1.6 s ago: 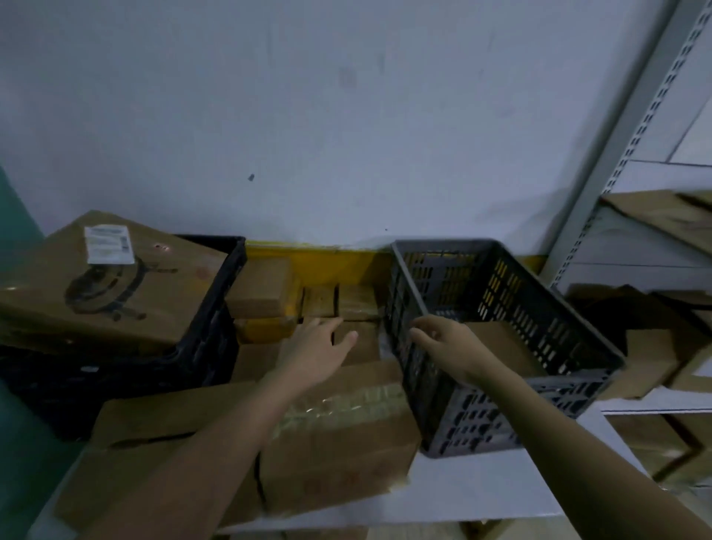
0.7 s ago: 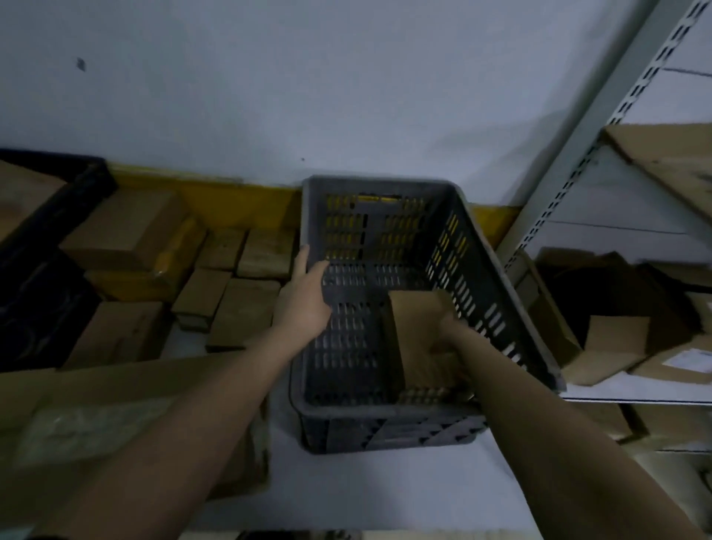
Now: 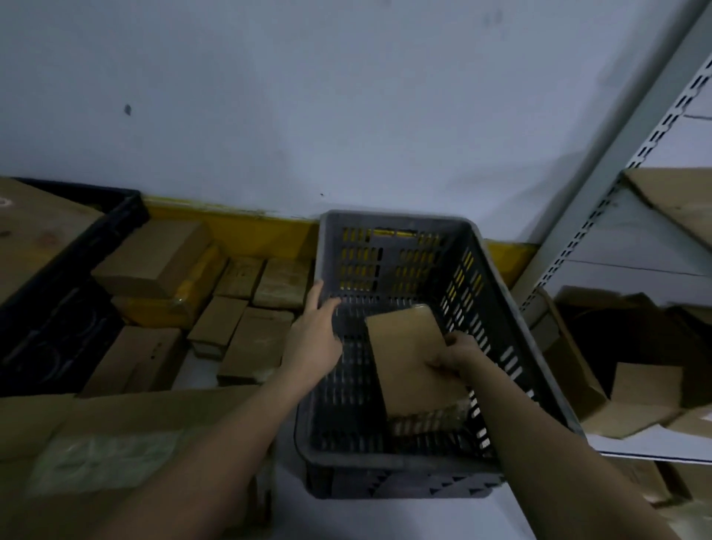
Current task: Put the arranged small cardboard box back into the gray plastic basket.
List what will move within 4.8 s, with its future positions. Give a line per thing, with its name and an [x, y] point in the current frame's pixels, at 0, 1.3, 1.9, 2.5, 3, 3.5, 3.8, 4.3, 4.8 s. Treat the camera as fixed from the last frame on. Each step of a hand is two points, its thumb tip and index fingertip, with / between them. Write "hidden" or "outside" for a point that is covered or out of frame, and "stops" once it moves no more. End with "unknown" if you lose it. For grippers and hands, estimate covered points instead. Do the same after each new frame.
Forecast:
taped brown cardboard box: [414, 365] [229, 268] [220, 273] stops
flat cardboard box with sticker above its label: [150, 253] [150, 253] [150, 253] [154, 247] [152, 248] [171, 193] [179, 210] [224, 214] [342, 225]
left hand: [330, 337]/[339, 300] [139, 260]/[143, 248] [149, 283]/[150, 259] [141, 278]/[142, 244] [129, 287]/[134, 255] [123, 243]/[122, 230] [104, 224]/[91, 197] [167, 245]/[165, 222] [263, 261]/[270, 250]
right hand: [425, 358]/[444, 341] [243, 249]/[270, 252] [242, 253]/[265, 242] [191, 233]/[212, 225] [182, 248]/[200, 246] [166, 229]/[162, 230] [193, 220]/[216, 212] [247, 242]/[270, 218] [365, 254]/[377, 239]

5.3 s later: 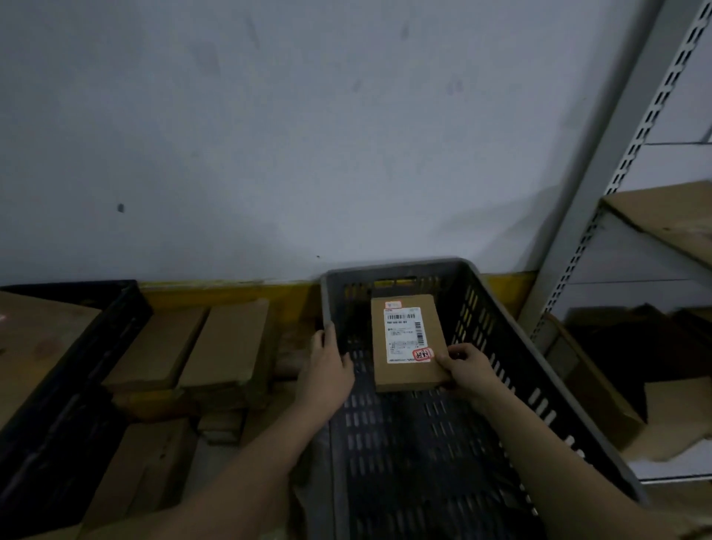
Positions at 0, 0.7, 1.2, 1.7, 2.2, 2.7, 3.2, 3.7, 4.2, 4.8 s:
flat cardboard box with sticker above its label: [408, 342] [370, 378] [369, 377] [371, 384] stops
flat cardboard box with sticker below its label: [157, 349] [157, 349] [157, 349] [157, 349] [157, 349] [157, 349] [158, 347] [167, 344] [159, 326] [189, 316]
left hand: [347, 351]/[330, 315] [342, 356]/[323, 303] [344, 360]/[323, 307] [351, 344]/[331, 314] [242, 351]/[238, 331] [79, 383]/[83, 360] [48, 396]/[55, 356] [52, 398]/[54, 357] [52, 398]/[51, 357] [73, 390]/[63, 361]
right hand: [437, 354]/[445, 350] [384, 391]/[398, 384] [384, 387]/[394, 383] [400, 357]/[401, 370] [285, 335]/[291, 330] [151, 353]/[176, 343] [133, 374]/[166, 367] [152, 367]/[166, 366] [143, 348]/[170, 327] [177, 336]/[192, 309]

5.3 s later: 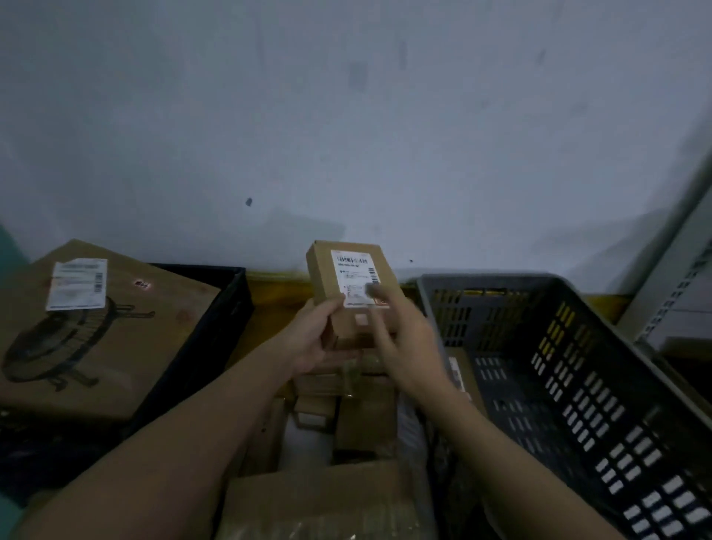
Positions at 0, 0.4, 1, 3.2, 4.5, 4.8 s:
flat cardboard box with sticker below its label: [354, 289] [385, 284] [408, 285] [501, 382] [509, 388] [509, 388]
left hand: [345, 297]/[347, 294] [368, 301]/[371, 297] [392, 324]/[363, 300] [452, 387]/[438, 330] [475, 380]/[441, 335] [451, 353]/[420, 333]
right hand: [368, 307]/[365, 284] [438, 306]/[423, 291] [468, 320]/[463, 308] [533, 414]/[537, 416] [514, 348]/[502, 352] [469, 318]/[453, 317]

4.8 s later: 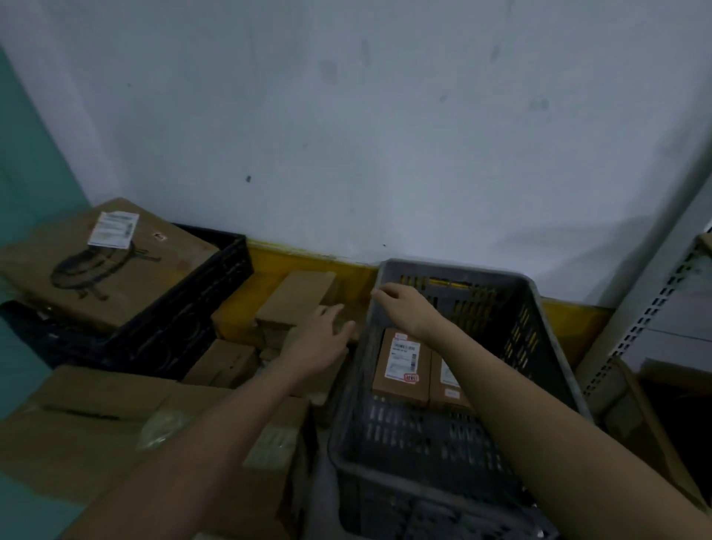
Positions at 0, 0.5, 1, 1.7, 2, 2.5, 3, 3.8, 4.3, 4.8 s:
taped brown cardboard box: [297, 305] [297, 305] [297, 305] [298, 263] [294, 257] [299, 256] [299, 229] [457, 315] [408, 340] [408, 344]
left hand: [354, 318]/[342, 300] [272, 329]/[256, 310] [312, 312]/[293, 287] [273, 271]/[273, 264] [240, 254]/[270, 259] [258, 263]/[250, 241] [270, 250]/[258, 227] [384, 346]/[364, 300] [378, 347]/[360, 302] [376, 345]/[363, 299]
right hand: [371, 289]/[370, 289] [340, 314]/[351, 292] [369, 324]/[385, 292] [358, 307]/[372, 283] [313, 268]/[317, 284] [307, 271]/[315, 266] [317, 251]/[327, 238] [492, 331]/[486, 330] [433, 351]/[432, 355] [431, 360]/[436, 361]

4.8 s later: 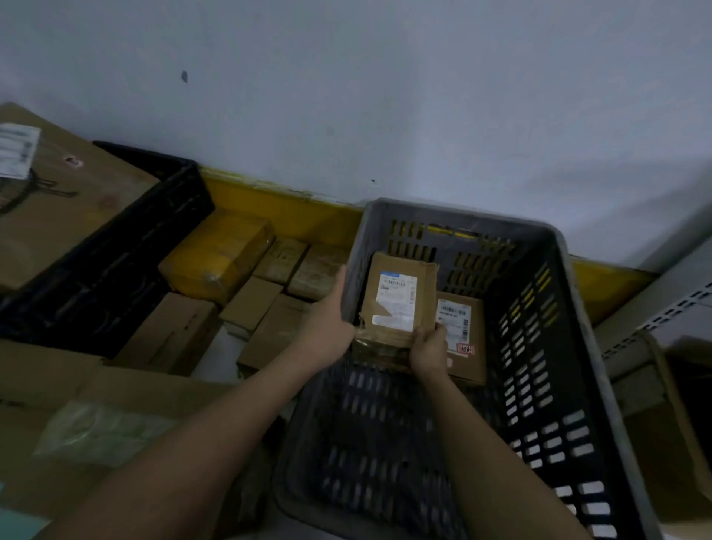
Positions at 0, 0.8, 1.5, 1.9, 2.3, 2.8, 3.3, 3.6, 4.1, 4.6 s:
yellow taped box: [216, 256] [216, 256] [216, 256] [216, 256] [216, 256] [216, 250] [207, 246] [202, 245] [214, 257] [198, 206]
left hand: [353, 320]/[338, 259] [363, 322]/[338, 262] [197, 273]/[184, 248] [186, 277]/[176, 254] [220, 275]/[210, 243] [232, 282]/[216, 246] [220, 262]/[219, 241] [200, 245]/[213, 242] [180, 257]/[161, 236] [163, 212]/[156, 194]
right hand: [423, 329]/[429, 329] [400, 280]/[412, 275] [232, 266]/[257, 258] [225, 302]/[247, 294] [235, 334]/[253, 313] [236, 338]/[252, 312] [233, 332]/[250, 316] [221, 257]/[223, 264] [215, 265]/[229, 271] [198, 220]/[221, 222]

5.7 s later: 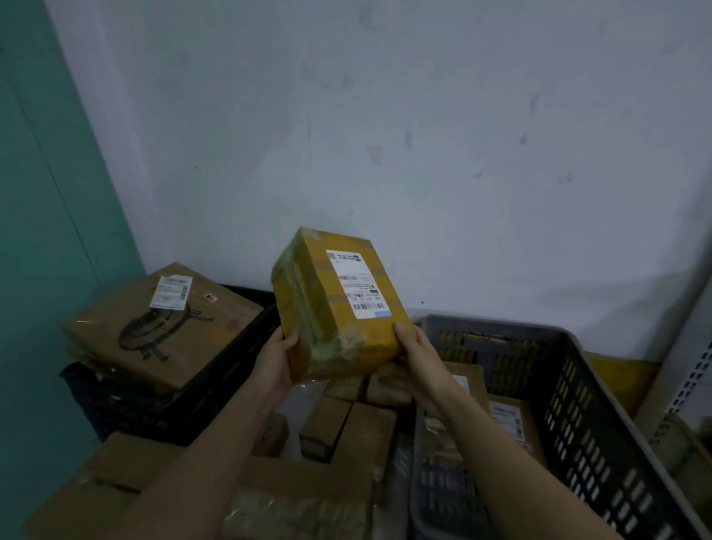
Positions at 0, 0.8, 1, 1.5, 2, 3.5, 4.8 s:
yellow taped box: [339, 304] [370, 355] [377, 347] [404, 282] [540, 333] [534, 407] [533, 418]
left hand: [297, 328]/[304, 317] [365, 346]/[386, 275] [368, 335]/[380, 288] [375, 269]/[373, 270] [457, 363]/[437, 334] [423, 419]/[408, 380] [302, 419]/[293, 395]
right hand: [396, 322]/[391, 322] [414, 330]/[400, 306] [410, 314]/[396, 293] [418, 340]/[450, 310] [559, 360]/[586, 359] [510, 453]/[536, 420] [378, 378]/[379, 358]

